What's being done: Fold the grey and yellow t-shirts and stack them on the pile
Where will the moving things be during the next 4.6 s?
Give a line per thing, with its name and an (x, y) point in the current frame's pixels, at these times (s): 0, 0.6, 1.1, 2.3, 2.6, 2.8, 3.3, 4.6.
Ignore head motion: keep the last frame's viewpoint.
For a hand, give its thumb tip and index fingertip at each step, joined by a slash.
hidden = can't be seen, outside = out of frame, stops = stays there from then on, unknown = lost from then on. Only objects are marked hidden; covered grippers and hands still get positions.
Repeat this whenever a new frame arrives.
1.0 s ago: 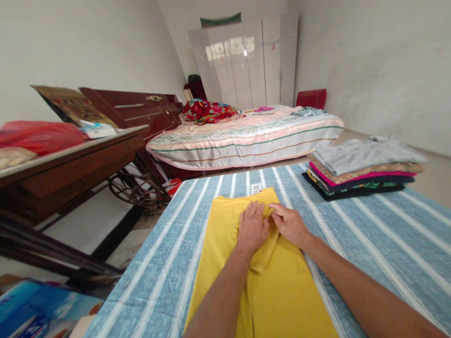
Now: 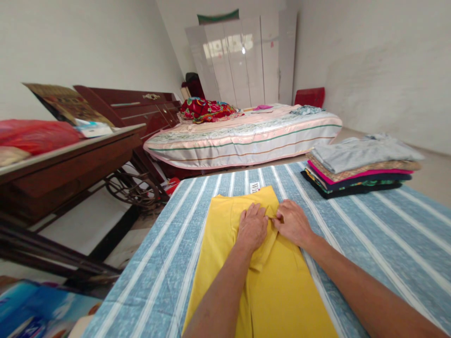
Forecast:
yellow t-shirt: (258, 272) (258, 273) (259, 273) (258, 273) (259, 277) (260, 283) (262, 290) outside
left hand: (266, 218)/(267, 212) (262, 217)/(263, 212) (261, 217)/(257, 208) (256, 222)/(244, 212) (258, 231)/(248, 219) (259, 241)/(250, 226) (263, 256)/(247, 233) outside
right hand: (276, 218)/(278, 221) (273, 217)/(269, 222) (268, 222)/(263, 216) (260, 243)/(263, 217) (261, 244)/(262, 217) (261, 246)/(262, 217) (264, 246)/(264, 220) unknown

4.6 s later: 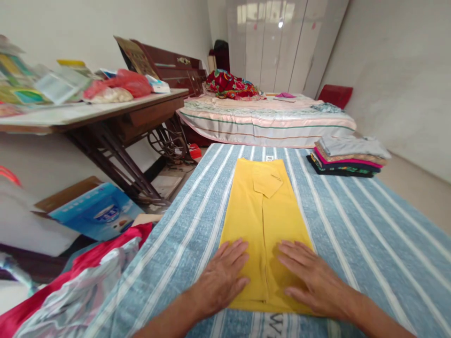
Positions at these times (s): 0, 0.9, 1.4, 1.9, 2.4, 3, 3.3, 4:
left hand: (242, 281)/(251, 259) (248, 310)/(251, 298) (235, 317)/(249, 303) (225, 325)/(247, 298) (237, 307)/(248, 300) (236, 295)/(246, 303) (237, 298)/(249, 301) (230, 290)/(244, 290)
right hand: (288, 289)/(275, 257) (274, 305)/(270, 297) (290, 318)/(275, 300) (304, 323)/(287, 304) (298, 318)/(282, 299) (286, 312)/(274, 284) (283, 311)/(267, 284) (285, 300)/(269, 277)

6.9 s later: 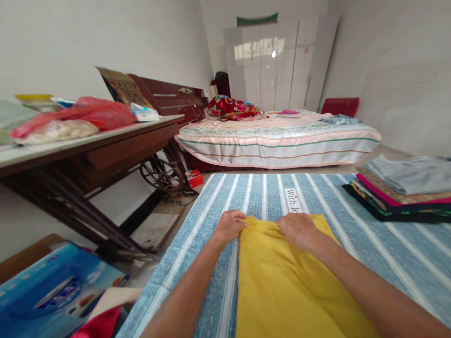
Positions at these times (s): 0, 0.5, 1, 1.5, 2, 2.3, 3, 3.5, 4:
yellow t-shirt: (289, 280) (290, 278) (287, 268) (298, 270) (298, 271) (298, 271) (300, 278) (305, 287) (303, 281)
left hand: (246, 224)/(247, 220) (246, 221)/(247, 213) (243, 215)/(244, 208) (284, 245)/(276, 226) unknown

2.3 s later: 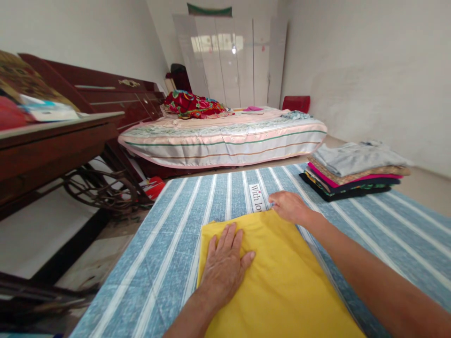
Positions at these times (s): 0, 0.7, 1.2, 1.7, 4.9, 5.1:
yellow t-shirt: (265, 276) (265, 285) (269, 295) (266, 290) (278, 295) (279, 313)
right hand: (276, 207)/(272, 209) (264, 251)/(262, 223) (263, 282)/(257, 239) outside/(256, 267) unknown

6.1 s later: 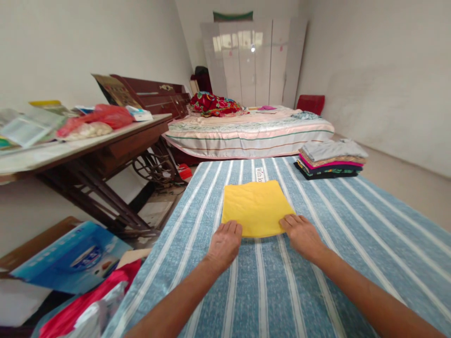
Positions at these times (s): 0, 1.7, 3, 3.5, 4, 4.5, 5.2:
yellow t-shirt: (256, 207) (266, 255) (273, 257) stops
left hand: (233, 235)/(239, 233) (230, 306)/(240, 310) (276, 224)/(276, 228) (264, 223)/(264, 229) (276, 223)/(274, 229) (272, 217)/(272, 222) (166, 208)/(167, 205)
right hand: (290, 226)/(282, 224) outside/(261, 303) (253, 315)/(257, 313) (252, 323)/(258, 315) (252, 323)/(259, 315) (252, 322)/(260, 315) (264, 324)/(262, 324)

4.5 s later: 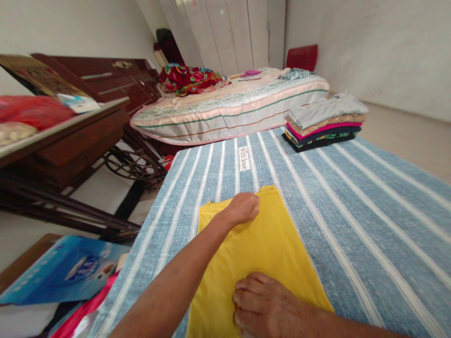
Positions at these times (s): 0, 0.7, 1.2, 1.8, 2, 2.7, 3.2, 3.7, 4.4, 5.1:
left hand: (254, 207)/(255, 213) (126, 219)/(128, 214) (216, 271)/(215, 280) (220, 276)/(222, 282) (223, 272)/(223, 276) (222, 269)/(219, 280) (219, 266)/(220, 271) (221, 267)/(219, 268) (211, 260)/(211, 271) (207, 280)/(216, 270)
right hand: (234, 333)/(243, 322) outside (250, 337)/(237, 336) outside/(238, 336) (251, 336)/(238, 335) (251, 335)/(241, 336) (250, 335)/(240, 336) (250, 336)/(239, 337) (251, 337)/(239, 336) outside/(237, 336)

